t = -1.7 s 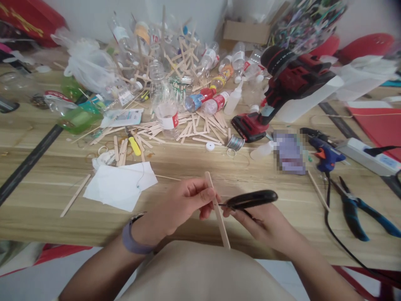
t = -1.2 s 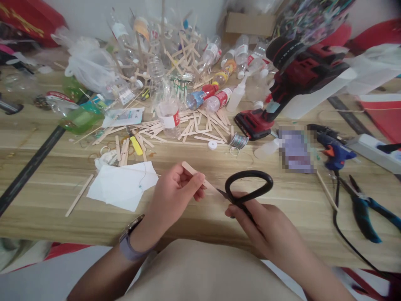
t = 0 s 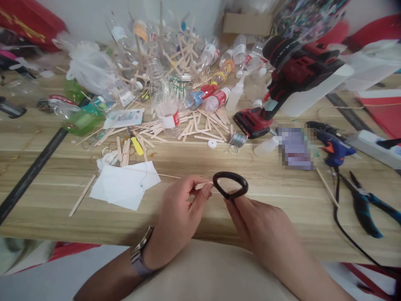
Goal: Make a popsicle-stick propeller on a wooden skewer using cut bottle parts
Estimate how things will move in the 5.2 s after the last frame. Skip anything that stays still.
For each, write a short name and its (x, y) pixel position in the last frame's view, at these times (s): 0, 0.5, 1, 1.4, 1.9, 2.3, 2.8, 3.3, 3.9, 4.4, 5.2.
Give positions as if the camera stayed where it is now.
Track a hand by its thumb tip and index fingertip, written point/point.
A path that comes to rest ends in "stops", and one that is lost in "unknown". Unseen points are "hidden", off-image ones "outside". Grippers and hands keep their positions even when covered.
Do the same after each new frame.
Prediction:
wooden popsicle stick: (206, 185) (212, 187) (212, 182) (210, 180) (212, 181) (212, 183) (181, 168) (194, 188) (226, 162) (226, 162) (215, 164)
black scissors: (231, 197) (232, 201) (230, 193) (229, 193) (231, 194) (232, 190) (229, 194) (256, 179) stops
long thin wooden skewer: (174, 177) (174, 177) (174, 177) (174, 177) (174, 177) (174, 177) (174, 177) (167, 176) (162, 175) (179, 187) (181, 211)
left hand: (208, 183)/(209, 187) (206, 196)/(218, 193) (207, 189)/(215, 186) (208, 188)/(212, 186) (210, 188)/(214, 188) (209, 191)/(214, 191) (183, 174)/(187, 175) (193, 178)/(192, 190) (189, 181)/(194, 181) (204, 173)/(213, 170) (205, 173)/(211, 171)
right hand: (232, 202)/(232, 212) (220, 198)/(219, 215) (223, 192)/(220, 203) (232, 190)/(221, 185) (233, 190)/(222, 184) (227, 193)/(221, 198) (227, 195)/(225, 204) (256, 171)/(256, 169) (225, 165)/(216, 163) (224, 162)/(214, 159) (216, 167)/(206, 171)

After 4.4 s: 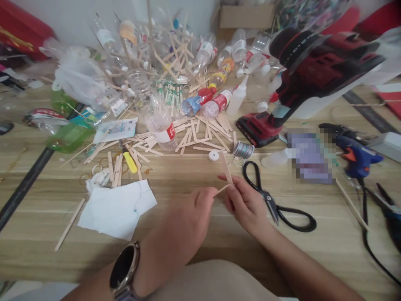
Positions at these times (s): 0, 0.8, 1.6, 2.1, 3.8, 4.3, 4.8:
wooden popsicle stick: (230, 182) (217, 183) (211, 192) (210, 198) (207, 193) (217, 213) (217, 219)
long thin wooden skewer: (175, 219) (181, 245) (166, 247) (167, 250) (156, 261) (160, 263) (160, 267)
left hand: (205, 201)/(216, 195) (206, 197)/(213, 190) (207, 197)/(205, 210) (205, 201)/(203, 216) (204, 197)/(207, 208) (215, 212)/(212, 227) (212, 218)/(208, 235)
right hand: (228, 183)/(216, 178) (219, 188)/(208, 191) (220, 199)/(204, 193) (217, 207)/(202, 197) unknown

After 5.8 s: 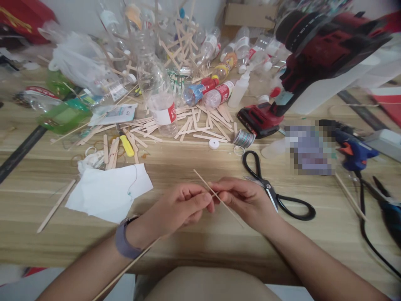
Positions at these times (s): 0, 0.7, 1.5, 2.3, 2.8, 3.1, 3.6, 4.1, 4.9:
wooden popsicle stick: (217, 197) (211, 185) (215, 193) (217, 197) (213, 200) (216, 206) (216, 196) (217, 201) (225, 255)
long thin wooden skewer: (154, 242) (171, 241) (173, 242) (175, 239) (163, 247) (155, 252) (144, 241) (135, 232) hidden
left hand: (213, 192)/(210, 212) (209, 194)/(210, 204) (216, 196)/(208, 213) (217, 197)/(211, 214) (216, 196)/(207, 217) (221, 206)/(213, 227) (216, 198)/(211, 214) (197, 208)/(206, 213) (217, 239)/(207, 257)
right hand: (219, 197)/(210, 188) (218, 191)/(209, 193) (223, 200)/(208, 194) (222, 201)/(203, 184) (214, 202)/(198, 186) (223, 211)/(205, 198) (221, 196)/(219, 204) (219, 208)/(217, 219) (223, 245)/(219, 248)

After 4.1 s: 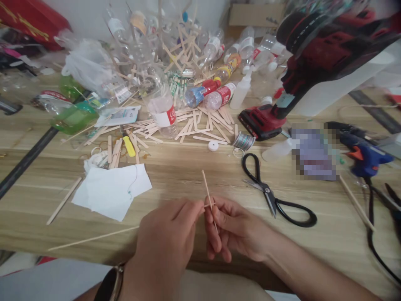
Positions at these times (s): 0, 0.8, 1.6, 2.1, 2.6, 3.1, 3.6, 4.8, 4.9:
wooden popsicle stick: (210, 203) (215, 258) (216, 208) (216, 228) (211, 217) (213, 209) (216, 227) (214, 218) (216, 223)
long thin wooden skewer: (130, 228) hidden (121, 221) (118, 233) (114, 247) (124, 233) (125, 247) hidden hidden
left hand: (190, 209)/(200, 214) (208, 240)/(198, 257) (196, 210)/(201, 223) (213, 228)/(219, 253) (206, 217)/(207, 240) (202, 206)/(202, 222) (214, 227)/(220, 252) unknown
right hand: (210, 209)/(210, 221) (212, 246)/(210, 249) (219, 217)/(216, 235) (212, 235)/(212, 245) (210, 222)/(209, 241) (214, 219)/(212, 235) (214, 236)/(211, 245) (215, 235)/(211, 249) (216, 238)/(212, 250)

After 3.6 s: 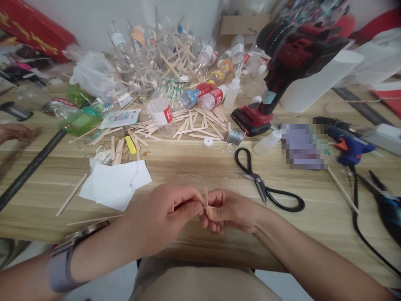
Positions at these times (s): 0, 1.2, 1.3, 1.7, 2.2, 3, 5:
wooden popsicle stick: (207, 206) (204, 197) (206, 202) (209, 222) (205, 195) (199, 191) (179, 162)
long thin wooden skewer: (128, 215) hidden hidden (131, 219) (130, 213) (132, 191) (129, 167)
right hand: (205, 211)/(204, 224) (205, 209)/(204, 227) (205, 212)/(204, 228) (206, 210)/(204, 208) (204, 204)/(204, 230) (200, 189)/(197, 194) (240, 184)/(224, 183)

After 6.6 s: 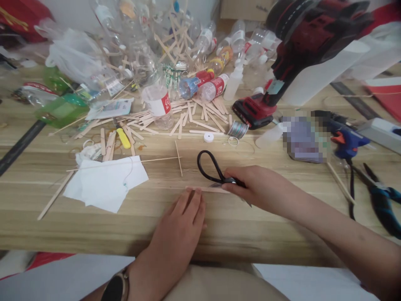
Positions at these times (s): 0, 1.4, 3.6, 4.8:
black scissors: (233, 181) (225, 178) (214, 189) (222, 186)
left hand: (200, 217)/(202, 199) (201, 228)/(203, 210) (152, 215)/(158, 203) unknown
right hand: (226, 184)/(230, 188) (233, 179)/(224, 186) (247, 209)/(221, 198) (236, 190)/(224, 190)

